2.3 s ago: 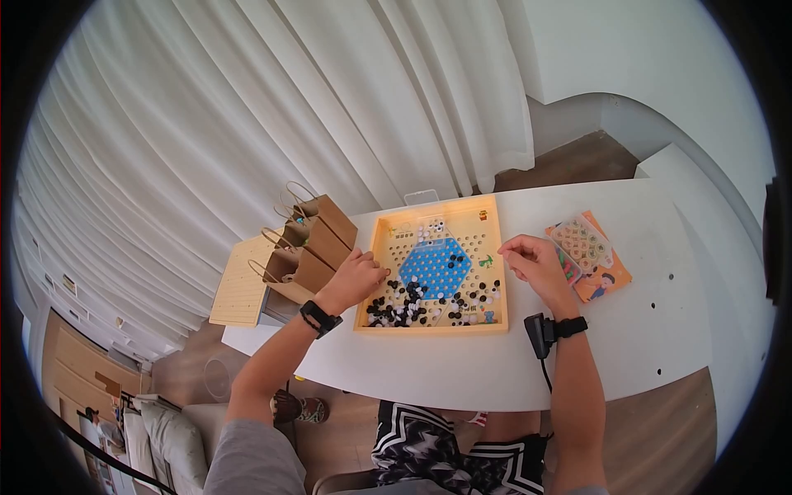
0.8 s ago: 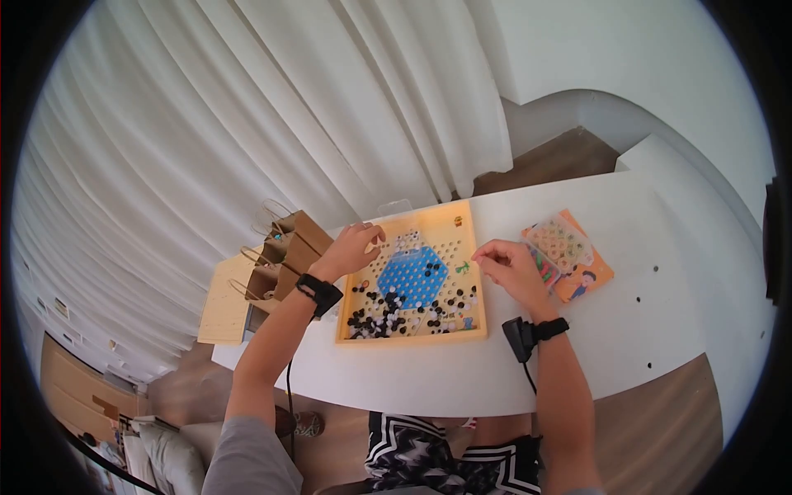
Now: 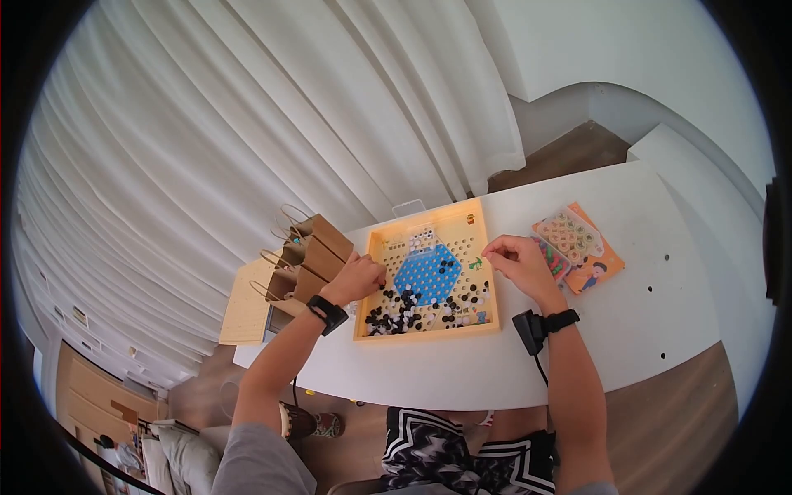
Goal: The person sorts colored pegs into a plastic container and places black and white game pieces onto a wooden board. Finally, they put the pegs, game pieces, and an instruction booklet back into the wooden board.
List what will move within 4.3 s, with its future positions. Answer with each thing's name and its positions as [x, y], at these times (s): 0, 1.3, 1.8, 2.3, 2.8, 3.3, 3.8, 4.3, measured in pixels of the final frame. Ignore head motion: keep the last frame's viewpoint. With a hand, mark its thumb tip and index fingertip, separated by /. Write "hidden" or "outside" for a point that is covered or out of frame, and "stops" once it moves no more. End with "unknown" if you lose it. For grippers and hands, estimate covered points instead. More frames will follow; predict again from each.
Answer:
white game pieces: hidden [393, 287] [393, 282] [404, 239] hidden hidden hidden hidden
left hand: [377, 286]/[378, 283] [391, 290]/[390, 285] [389, 287]/[389, 284] [403, 244]/[402, 237] [368, 265]/[365, 260] [370, 271]/[367, 267] stops
right hand: [489, 256]/[486, 258] [488, 256]/[487, 257] [488, 256]/[487, 257] [486, 255]/[487, 258] [488, 257]/[486, 258] [476, 268]/[472, 264] [401, 316]/[395, 311] [406, 306]/[400, 301]

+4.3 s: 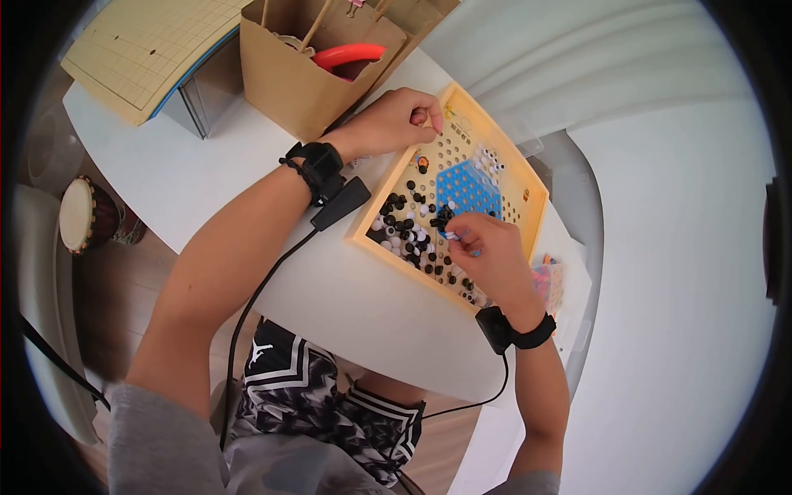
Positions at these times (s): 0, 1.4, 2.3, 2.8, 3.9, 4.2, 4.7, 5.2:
white game pieces: hidden [457, 242] [461, 221] [507, 187] hidden hidden hidden hidden
white game piece: hidden hidden hidden [460, 234] [460, 234] [458, 236] [485, 216] hidden
right hand: [454, 242]/[451, 228] [453, 251]/[458, 238] [459, 226]/[461, 215] [502, 196]/[503, 185] [470, 231]/[469, 222] [464, 244]/[463, 233] [490, 219]/[486, 211] [489, 237]/[483, 223]

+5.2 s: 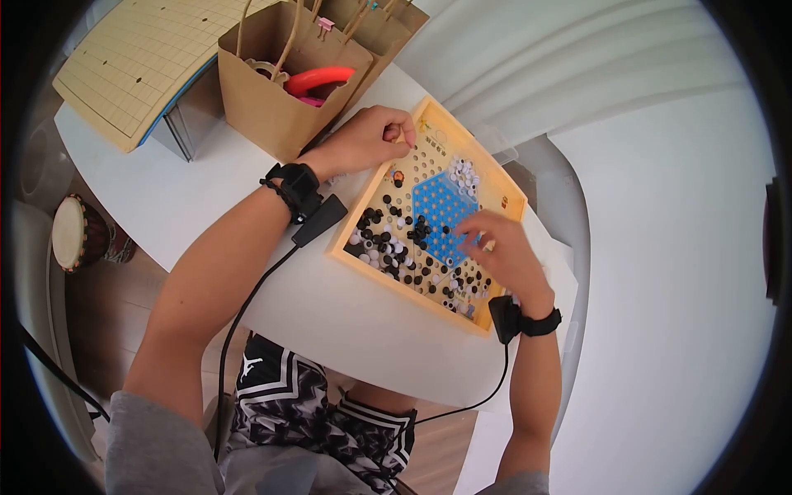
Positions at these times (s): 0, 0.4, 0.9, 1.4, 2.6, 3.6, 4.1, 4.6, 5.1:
left hand: [404, 151]/[403, 148] [405, 151]/[404, 148] [405, 151]/[404, 148] [405, 152]/[405, 148] [404, 151]/[403, 148] [409, 152]/[408, 151] [422, 190]/[436, 186] [397, 249]/[419, 244] [415, 261]/[434, 262]
right hand: [465, 245]/[459, 232] [452, 265]/[454, 258] [452, 279]/[452, 272] [498, 199]/[498, 186] [484, 245]/[485, 239] [529, 278]/[525, 276] stops

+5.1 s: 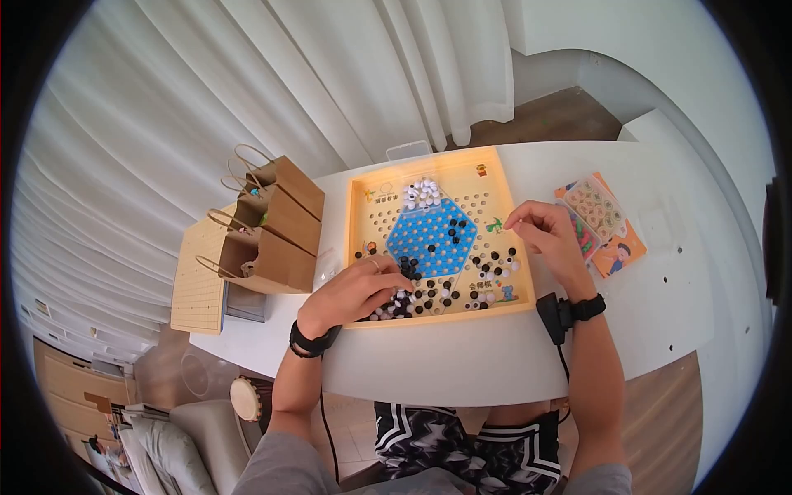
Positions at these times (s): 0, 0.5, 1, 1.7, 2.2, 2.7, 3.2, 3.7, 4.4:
white game pieces: [401, 293] [396, 294] [388, 281] [381, 242] [421, 183] hidden hidden hidden hidden
left hand: [393, 297]/[406, 288] [390, 293]/[395, 288] [388, 285]/[390, 281] [382, 243]/[385, 239] [421, 187]/[418, 182] [394, 246]/[395, 239] [395, 283]/[392, 273] [388, 290]/[388, 284] [386, 288]/[391, 284]

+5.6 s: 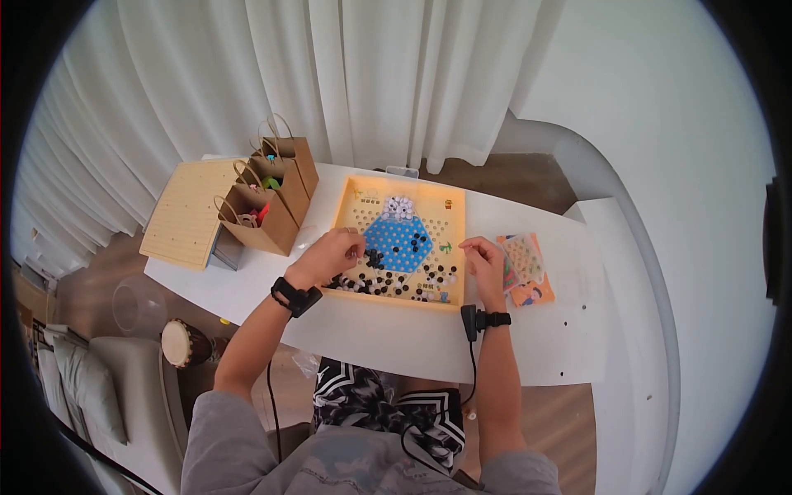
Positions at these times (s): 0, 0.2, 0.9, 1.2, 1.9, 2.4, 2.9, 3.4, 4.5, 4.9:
white game pieces: [359, 256] [364, 246] [384, 213] hidden hidden hidden hidden hidden hidden hidden
white game pieces: hidden hidden hidden hidden [351, 278] [350, 275] [360, 246] hidden hidden hidden
left hand: [353, 257]/[357, 254] [362, 249]/[364, 246] [379, 215]/[384, 212] [350, 276]/[358, 270] [345, 278]/[350, 273] [347, 279]/[345, 270] [355, 252]/[355, 247] [380, 241]/[382, 235] [347, 278]/[349, 273] [353, 285]/[356, 283]

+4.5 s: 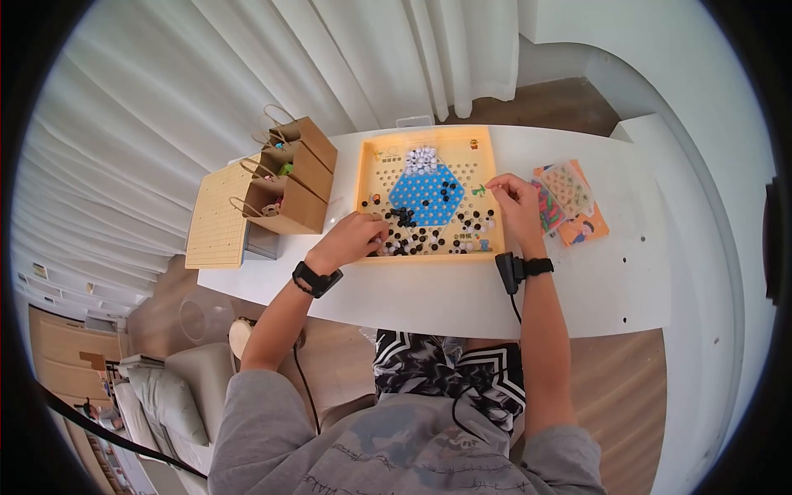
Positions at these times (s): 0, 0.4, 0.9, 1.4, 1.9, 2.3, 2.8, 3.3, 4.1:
white game pieces: [381, 241] [390, 249] [391, 250] [395, 249] [386, 238] [380, 238] [381, 244] [380, 244] [395, 238]

